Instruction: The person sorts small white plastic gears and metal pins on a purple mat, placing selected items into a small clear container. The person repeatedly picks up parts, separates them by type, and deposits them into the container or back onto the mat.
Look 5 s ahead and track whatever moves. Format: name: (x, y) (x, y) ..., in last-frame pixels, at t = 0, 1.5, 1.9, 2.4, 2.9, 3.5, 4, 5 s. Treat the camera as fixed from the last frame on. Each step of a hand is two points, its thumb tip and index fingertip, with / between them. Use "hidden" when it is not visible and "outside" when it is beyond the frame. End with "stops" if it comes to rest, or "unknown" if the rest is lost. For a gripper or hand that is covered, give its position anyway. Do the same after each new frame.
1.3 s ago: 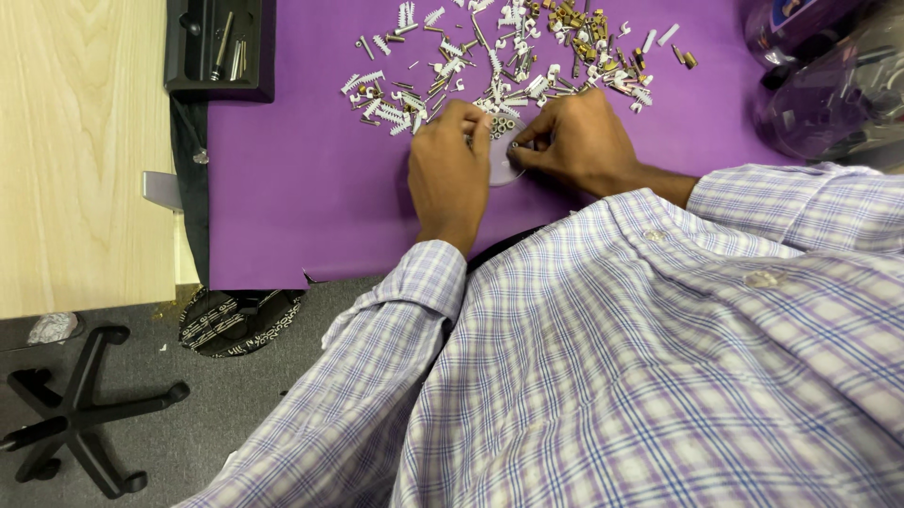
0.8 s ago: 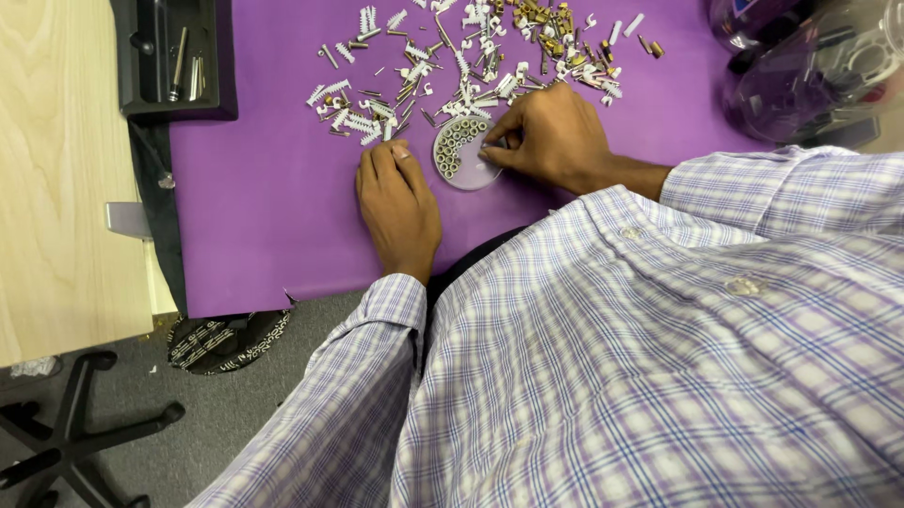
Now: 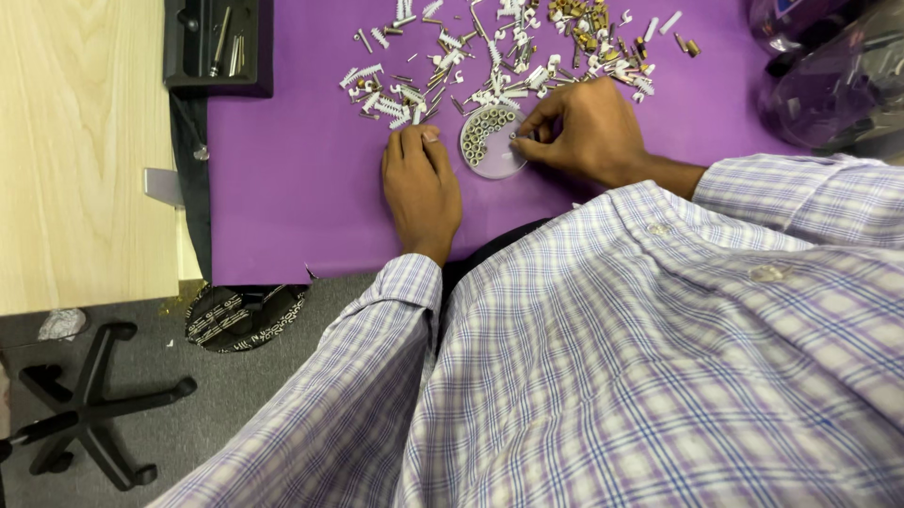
left hand: (428, 136)/(432, 137) (369, 65)/(350, 32) (356, 78)/(371, 47) (420, 66)/(411, 69) (456, 63)/(448, 53) (491, 98)/(485, 82) (508, 119)/(503, 102) (510, 129)/(497, 88)
right hand: (520, 144)/(528, 129) (540, 101)/(547, 116) (540, 98)/(549, 111) (556, 85)/(564, 99) (553, 16)/(553, 2) (536, 42)/(539, 30) (552, 47)/(558, 26) (534, 81)/(544, 67)

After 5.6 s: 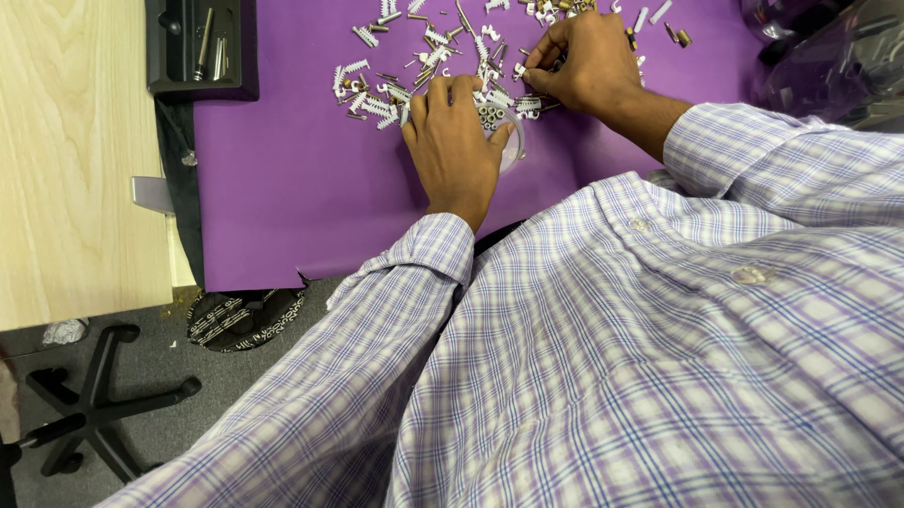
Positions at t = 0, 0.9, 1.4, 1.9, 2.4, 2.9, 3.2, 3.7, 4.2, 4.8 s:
left hand: (510, 129)/(474, 87) (475, 129)/(442, 98) (469, 129)/(448, 103) (456, 127)/(442, 105) (451, 130)/(441, 108) (453, 132)/(443, 111) (442, 132)/(443, 109) (445, 127)/(446, 104) stops
right hand: (533, 75)/(538, 66) (527, 77)/(532, 69) (515, 98)/(515, 81) (512, 125)/(518, 93) (510, 123)/(516, 95) (506, 124)/(515, 99) (586, 57)/(586, 44) (617, 57)/(619, 32) (592, 67)/(593, 39) (607, 39)/(585, 8)

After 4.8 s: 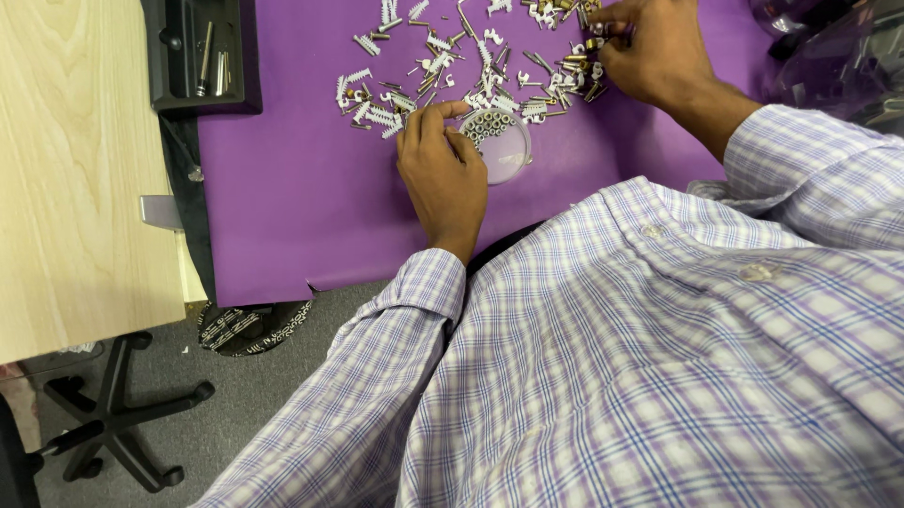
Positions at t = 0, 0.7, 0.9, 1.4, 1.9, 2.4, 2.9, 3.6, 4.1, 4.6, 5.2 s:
left hand: (452, 134)/(458, 113) (419, 155)/(400, 121) (392, 158)/(359, 120) (418, 182)/(382, 162) (431, 131)/(423, 133) (468, 160)/(447, 144) (444, 146)/(435, 144) (448, 157)/(416, 122) (446, 156)/(434, 122) (445, 161)/(446, 125) (483, 164)/(469, 160)
right hand: (616, 45)/(592, 15) (563, 62)/(525, 28) (613, 52)/(631, 31) (647, 107)/(689, 74) (668, 90)/(681, 65) (578, 169)/(551, 137) (574, 183)/(541, 161) (689, 89)/(715, 42) (664, 88)/(660, 50) (611, 116)/(598, 86) (645, 90)/(628, 84)

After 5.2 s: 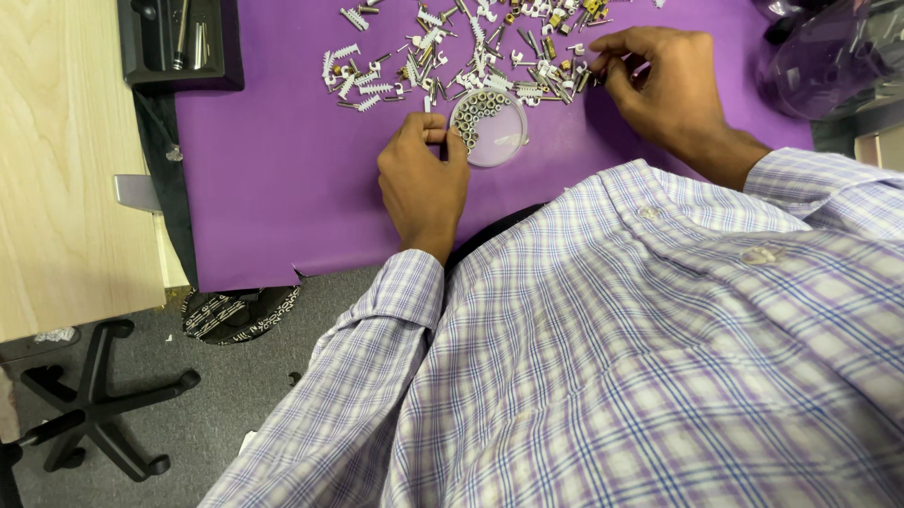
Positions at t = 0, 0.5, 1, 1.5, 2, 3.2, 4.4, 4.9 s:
small clear round container of nuts: (489, 127) (482, 134) (483, 132) (453, 145) (384, 160) (224, 168) (229, 161) (229, 161)
left hand: (455, 133)/(441, 129) (446, 136)/(434, 138) (449, 138)/(440, 138) (416, 153)/(409, 152) (345, 160)/(335, 159) (194, 183)/(205, 201) (362, 80)/(358, 69) (405, 73)/(389, 43)
right hand: (613, 59)/(597, 52) (593, 95)/(585, 68) (619, 81)/(610, 64) (627, 77)/(630, 44) (626, 76)/(629, 52) (634, 70)/(629, 48) (633, 65)/(619, 59) (588, 95)/(585, 72)

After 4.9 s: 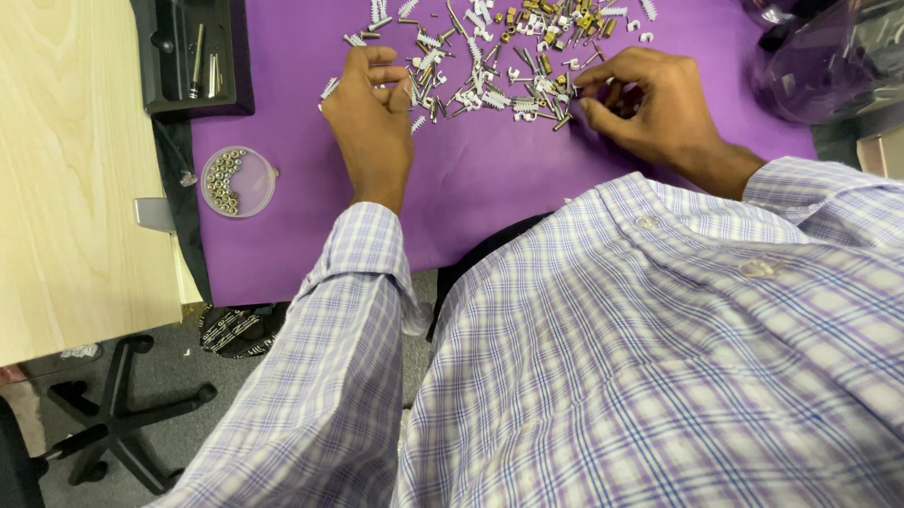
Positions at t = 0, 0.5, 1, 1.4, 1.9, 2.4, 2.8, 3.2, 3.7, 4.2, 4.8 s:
silver metal screw: (562, 123) (574, 107) (600, 113) (575, 127) (567, 144) (568, 138) (570, 137) (566, 129) (543, 136) stops
left hand: (404, 88)/(388, 60) (340, 122)/(326, 97) (337, 118)/(326, 102) (354, 119)/(336, 93) (368, 111)/(345, 86) (352, 82)/(338, 58) (355, 86)/(359, 89) (464, 89)/(456, 87) (522, 129)/(512, 100) (381, 64)/(375, 13) (391, 50)/(405, 11)
right hand: (586, 106)/(582, 84) (572, 104)/(582, 91) (607, 129)/(633, 95) (593, 132)/(589, 108) (573, 154)/(574, 133) (572, 149)/(576, 133) (576, 149)/(576, 123) (573, 130)/(571, 114) (567, 155)/(560, 131) (571, 134)/(566, 132) (573, 132)/(568, 132)

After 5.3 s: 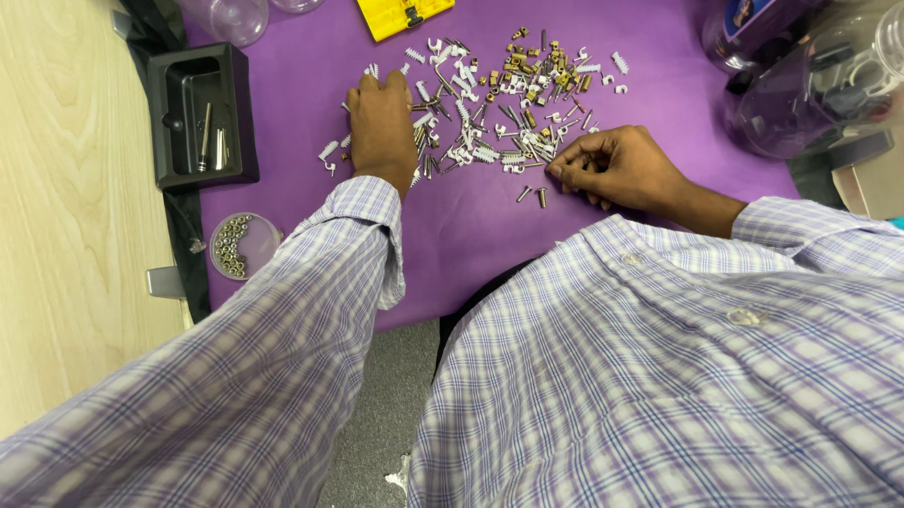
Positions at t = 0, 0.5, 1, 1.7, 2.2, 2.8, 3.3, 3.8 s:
small bunch of metal screws: hidden hidden hidden (502, 169) (519, 175) (533, 180) stops
left hand: (398, 106)/(402, 95) (386, 121)/(386, 120) (394, 137)/(389, 121) (498, 159)/(493, 153) (519, 199)/(511, 157) (536, 196)/(527, 165) (530, 191)/(526, 168) (530, 192)/(531, 173)
right hand: (557, 173)/(554, 175) (556, 163)/(556, 168) (550, 163)/(552, 171) (552, 157)/(555, 162) (546, 202)/(544, 158) (539, 207)/(535, 168) (539, 207)/(543, 157) (542, 196)/(538, 171)

